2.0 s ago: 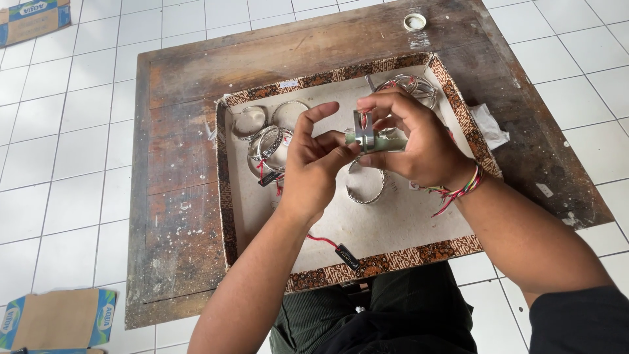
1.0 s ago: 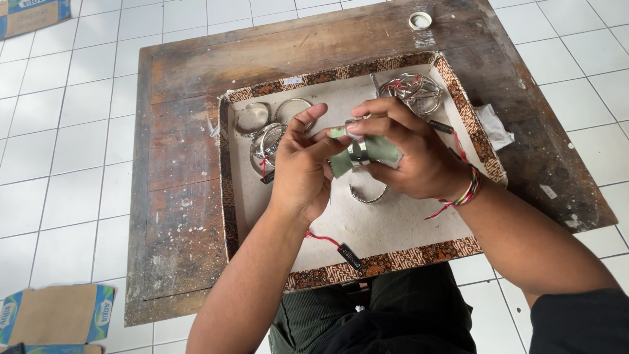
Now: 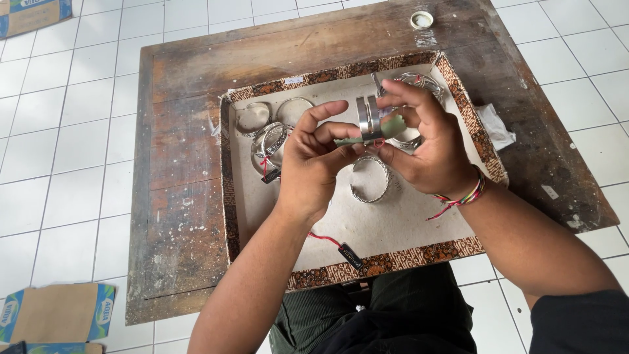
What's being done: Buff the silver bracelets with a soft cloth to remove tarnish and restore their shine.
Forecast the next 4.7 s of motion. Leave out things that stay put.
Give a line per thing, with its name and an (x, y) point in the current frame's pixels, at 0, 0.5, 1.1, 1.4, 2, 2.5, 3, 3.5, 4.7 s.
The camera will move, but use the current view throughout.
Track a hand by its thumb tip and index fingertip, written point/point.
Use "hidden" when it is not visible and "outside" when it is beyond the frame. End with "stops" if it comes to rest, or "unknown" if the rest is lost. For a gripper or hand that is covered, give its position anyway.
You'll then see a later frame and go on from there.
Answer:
green polishing cloth: (378, 132) (355, 129) (351, 129) (342, 126) (349, 121) (340, 126) (338, 126) (335, 130) (391, 127)
wide double-band silver cuff: (369, 118) (377, 112) (364, 119) (357, 119) (351, 116) (348, 120) (351, 121) (366, 121) (389, 121)
left hand: (363, 146)/(344, 104) (374, 141)/(362, 143) (370, 138)/(365, 139) (363, 136)/(358, 137) (349, 135)/(354, 131) (349, 135)/(348, 127) (340, 131)/(344, 123) (349, 135)/(353, 135) (370, 136)/(377, 100)
right hand: (369, 145)/(383, 82) (377, 143)/(393, 134) (365, 152)/(380, 128) (374, 138)/(379, 133) (365, 140)/(375, 132) (359, 153)/(370, 140) (380, 130)/(382, 126) (358, 156)/(370, 135) (407, 119)/(374, 89)

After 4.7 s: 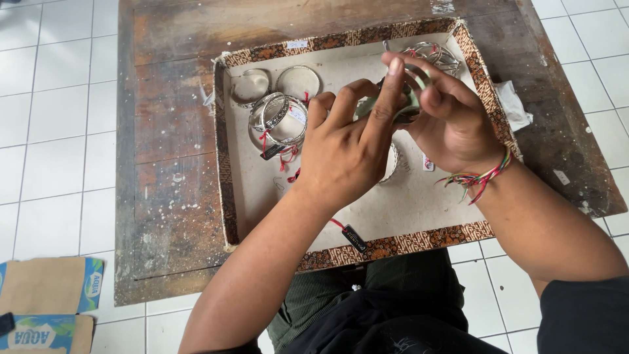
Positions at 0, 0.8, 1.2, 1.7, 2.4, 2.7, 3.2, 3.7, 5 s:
green polishing cloth: (405, 101) (383, 123) (391, 128) (385, 127) (392, 132) (400, 136) (396, 124) (396, 123) (371, 138)
wide double-band silver cuff: (403, 93) (387, 105) (385, 104) (373, 114) (370, 117) (373, 118) (370, 101) (384, 102) (389, 115)
left hand: (381, 111)/(394, 67) (388, 118)/(381, 131) (384, 123)/(372, 149) (357, 140)/(369, 138) (352, 120)/(352, 114) (371, 110)/(382, 134) (363, 107)/(337, 143) (377, 124)/(385, 126) (388, 151)/(358, 158)
right hand: (425, 92)/(387, 57) (367, 153)/(381, 78) (380, 130)/(376, 82) (368, 141)/(365, 105) (362, 147)/(372, 104) (364, 157)/(376, 116) (366, 164)/(406, 100) (372, 138)/(423, 63) (382, 152)/(435, 71)

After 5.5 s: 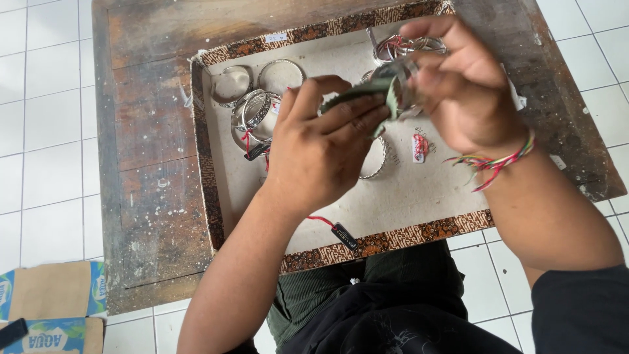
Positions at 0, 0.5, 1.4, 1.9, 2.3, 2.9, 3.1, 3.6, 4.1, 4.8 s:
green polishing cloth: (371, 93) (340, 86) (326, 81) (351, 97) (400, 76) (356, 122) (366, 108) (375, 96) (379, 114) (374, 116)
wide double-band silver cuff: (401, 87) (435, 36) stops
engraved silver bangle: hidden (348, 107) (348, 107) (348, 109) (349, 110) (294, 125) (292, 122) (352, 80) (369, 114) (347, 102)
twisted silver cuff: (369, 155) (369, 155) (369, 155) (369, 155) (368, 151) (318, 170) stops
thick silver bracelet: hidden (408, 96) (405, 93) (409, 90) (413, 88) (419, 85) hidden hidden hidden (446, 93)
left hand: (375, 118)/(388, 105) (333, 89)/(339, 85) (320, 74)/(321, 73) (355, 94)/(357, 95) (356, 135)/(344, 128) (297, 141)/(289, 147) (285, 145)/(289, 151) (355, 106)/(351, 99) (387, 142)/(370, 83) (354, 107)/(345, 72)
right hand: (423, 79)/(407, 32) (420, 47)/(438, 20) (399, 120)/(387, 91) (356, 113)/(345, 76) (407, 74)/(403, 73) (375, 111)/(352, 111) (380, 97)/(380, 101) (374, 85)/(358, 83) (374, 117)/(372, 116) (357, 134)/(378, 129)

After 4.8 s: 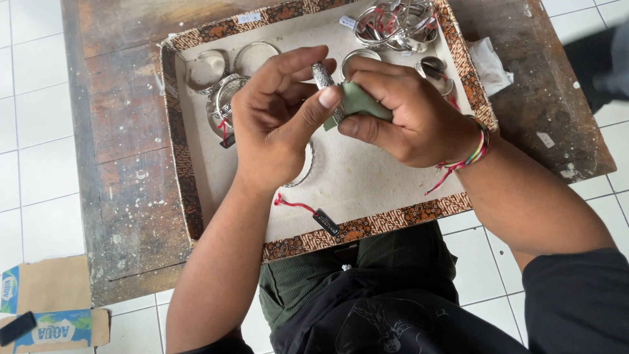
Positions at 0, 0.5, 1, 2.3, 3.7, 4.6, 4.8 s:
green polishing cloth: (358, 102) (376, 96) (362, 91) (352, 117) (381, 103) (345, 109) (342, 112)
engraved silver bangle: (326, 88) (346, 81) (320, 70) (342, 84) (371, 65) (343, 75) (339, 77)
left hand: (336, 93)/(324, 56) (370, 112)/(351, 64) (336, 81)/(313, 36) (346, 109)/(348, 59) (376, 135)/(341, 65) (342, 103)/(335, 106) (340, 109)/(335, 111)
right hand: (340, 123)/(363, 116) (388, 95)/(344, 70) (344, 105)/(366, 98) (355, 94)/(348, 98) (375, 90)/(366, 73) (362, 99)/(345, 86) (351, 99)/(346, 92)

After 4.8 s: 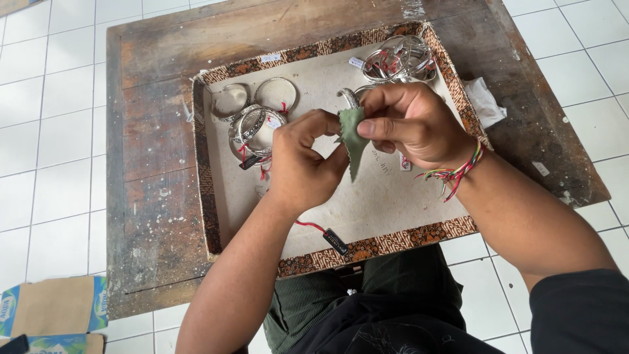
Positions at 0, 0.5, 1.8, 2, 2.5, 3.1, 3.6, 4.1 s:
green polishing cloth: (352, 138) (347, 120) (337, 137) (342, 142) (329, 132) (327, 128) (359, 148) (318, 124)
engraved silver bangle: (351, 108) (359, 105) (359, 124) (361, 133) (351, 125) (350, 128) (374, 121) (348, 120)
left hand: (351, 135)/(346, 137) (357, 132)/(353, 134) (336, 125)/(333, 137) (344, 130)/(344, 136) (329, 118)/(343, 123) (324, 115)/(336, 127) (352, 135)/(360, 143) (315, 109)/(327, 128)
right hand: (360, 127)/(355, 121) (361, 119)/(359, 127) (363, 110)/(355, 92) (369, 106)/(361, 96) (359, 122)/(358, 111) (366, 125)/(362, 111) (379, 97)/(377, 90) (374, 117)/(358, 92)

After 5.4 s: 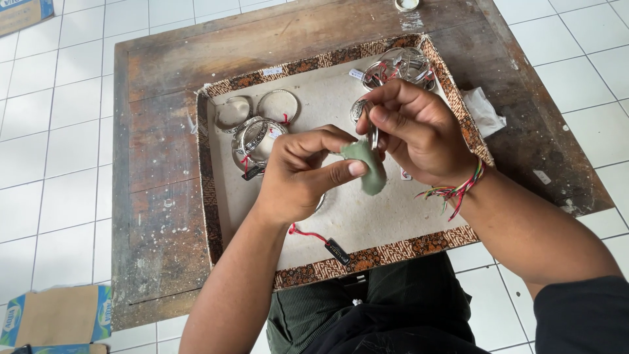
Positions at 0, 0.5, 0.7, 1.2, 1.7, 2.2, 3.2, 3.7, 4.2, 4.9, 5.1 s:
green polishing cloth: (367, 165) (368, 162) (351, 165) (354, 169) (365, 162) (359, 166) (359, 162) (339, 161) (329, 152) (332, 145) (331, 146)
engraved silver bangle: (369, 128) (364, 128) (357, 132) (356, 131) (364, 127) (360, 129) (364, 123) (349, 130) (346, 131) (349, 134) (354, 139)
left hand: (364, 168)/(361, 158) (362, 163)/(363, 156) (355, 158)/(339, 159) (354, 159)/(339, 157) (354, 164)/(358, 157) (351, 163)/(348, 159) (345, 154)/(346, 149) (333, 132)/(325, 151) (311, 113)/(315, 125) (336, 118)/(333, 121) (353, 133)/(352, 130)
right hand: (375, 114)/(367, 105) (368, 118)/(361, 111) (365, 127)/(359, 115) (364, 124)/(357, 115) (370, 122)/(366, 115) (368, 124)/(362, 115) (370, 118)/(365, 109) (367, 126)/(364, 113) (367, 129)/(363, 114) (363, 136)/(360, 117) (351, 149)/(352, 135)

